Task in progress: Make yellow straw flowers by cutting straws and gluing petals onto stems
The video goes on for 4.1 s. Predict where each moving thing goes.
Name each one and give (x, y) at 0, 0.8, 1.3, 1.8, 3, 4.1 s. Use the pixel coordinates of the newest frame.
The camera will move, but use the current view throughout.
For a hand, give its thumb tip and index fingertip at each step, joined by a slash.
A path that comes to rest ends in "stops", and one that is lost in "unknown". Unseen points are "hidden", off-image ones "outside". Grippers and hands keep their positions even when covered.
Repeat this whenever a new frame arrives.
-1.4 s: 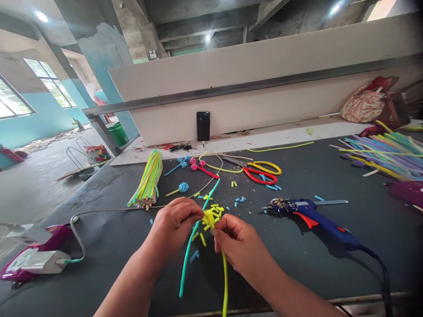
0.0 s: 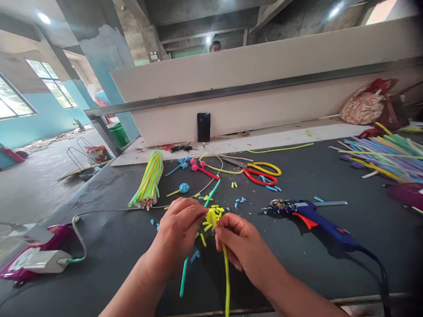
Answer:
yellow straw flower with long stem: (218, 232) (221, 233) (220, 239) (201, 315) outside (244, 222)
left hand: (202, 215)/(209, 214) (184, 202)/(192, 193) (159, 310)/(166, 306) (188, 310)/(201, 275) outside (249, 224)/(254, 240)
right hand: (213, 226)/(220, 233) (219, 219)/(223, 227) (218, 216)/(215, 220) (201, 315)/outside outside (240, 225)/(241, 245)

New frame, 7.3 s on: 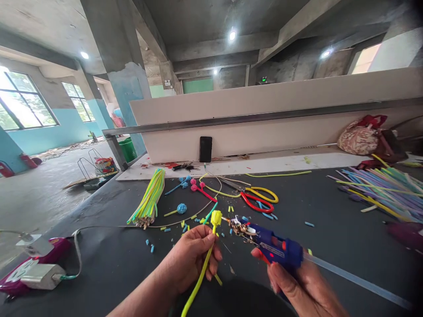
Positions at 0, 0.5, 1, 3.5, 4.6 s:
blue hot glue gun: (271, 245) (272, 247) (279, 245) (264, 252) hidden
left hand: (216, 234)/(213, 240) (215, 234)/(213, 241) (217, 235)/(214, 242) (203, 243)/(206, 254) (208, 243)/(211, 251)

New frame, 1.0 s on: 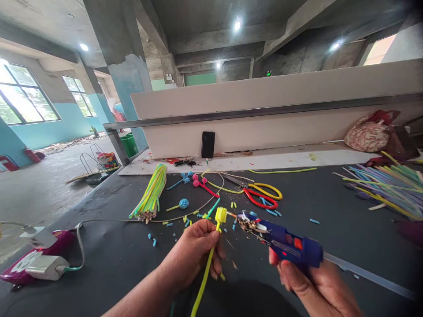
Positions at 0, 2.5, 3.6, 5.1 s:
blue hot glue gun: (287, 243) (272, 249) hidden hidden
left hand: (221, 231)/(218, 238) (206, 239)/(210, 250) (212, 238)/(215, 247) (216, 240)/(214, 246)
right hand: (283, 259)/(273, 255) (273, 263)/(265, 259) unknown

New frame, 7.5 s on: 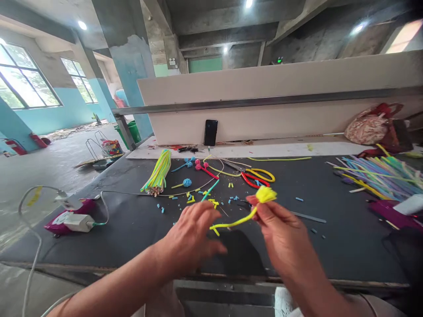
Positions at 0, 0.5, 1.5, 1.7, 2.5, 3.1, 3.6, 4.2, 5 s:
yellow straw flower with long stem: (255, 209) (266, 215) (231, 224) (227, 224) (225, 226) (225, 227) (226, 226) (235, 222) (224, 231)
left hand: (228, 249)/(223, 219) (213, 227)/(220, 229) (216, 214)/(213, 212) (216, 215)/(215, 219) (217, 216)/(216, 222) (214, 215)/(215, 220) (219, 222)/(219, 220) (206, 210)/(207, 215) (209, 205)/(208, 203)
right hand: (256, 204)/(255, 203) (263, 210)/(262, 214) (228, 226)/(234, 239) (225, 228)/(229, 240) (224, 230)/(228, 242) (224, 230)/(226, 241) (224, 228)/(227, 241) (237, 228)/(238, 238) (233, 241)/(227, 247)

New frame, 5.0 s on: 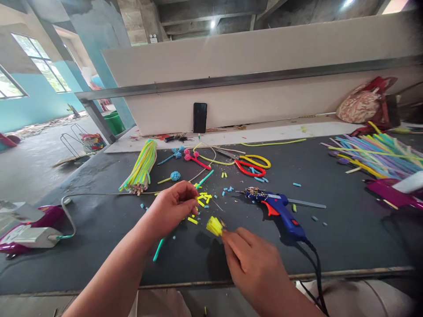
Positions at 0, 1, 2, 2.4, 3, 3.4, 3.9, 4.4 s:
yellow straw flower with long stem: (218, 230) (218, 233) (219, 235) (222, 228) (233, 225) (231, 224) (232, 228) (229, 229)
short yellow straw petal: (196, 202) (215, 228) (217, 231) hidden hidden hidden hidden hidden
short yellow straw petal: hidden hidden hidden hidden hidden hidden (193, 213) (214, 231)
left hand: (199, 202)/(198, 199) (208, 222)/(210, 226) (209, 231)/(220, 233) (199, 217)/(208, 208) (183, 210)/(189, 208) (185, 216)/(191, 219) (190, 214)/(195, 216) (213, 225)/(209, 224)
right hand: (228, 241)/(222, 248) (228, 244)/(221, 250) (227, 245)/(223, 253) (230, 238)/(226, 247) (233, 228)/(230, 237) (234, 225)/(230, 235) (235, 233)/(237, 242) (232, 234)/(235, 244)

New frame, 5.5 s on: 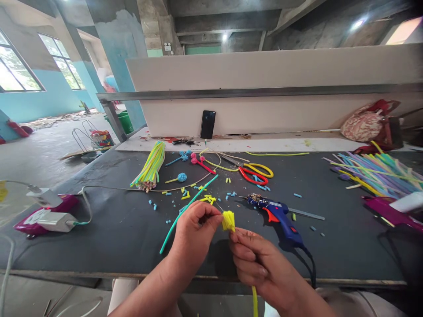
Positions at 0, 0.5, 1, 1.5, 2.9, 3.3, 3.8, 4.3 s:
yellow straw flower with long stem: (232, 230) (232, 230) (231, 229) (233, 229) (238, 223) (239, 223) (239, 224) (236, 228)
short yellow straw petal: hidden hidden hidden hidden hidden (205, 204) (210, 223) (228, 219)
left hand: (217, 217)/(219, 222) (217, 209)/(216, 214) (220, 224)/(219, 228) (219, 223)/(223, 226) (197, 206)/(203, 207) (200, 207)/(203, 210) (204, 221)/(210, 223) (223, 215)/(225, 222)
right hand: (234, 235)/(235, 241) (235, 236)/(236, 242) (234, 234)/(235, 240) (234, 233)/(237, 241) (240, 225)/(241, 234) (242, 227)/(242, 236) (240, 226)/(243, 237) (238, 227)/(244, 245)

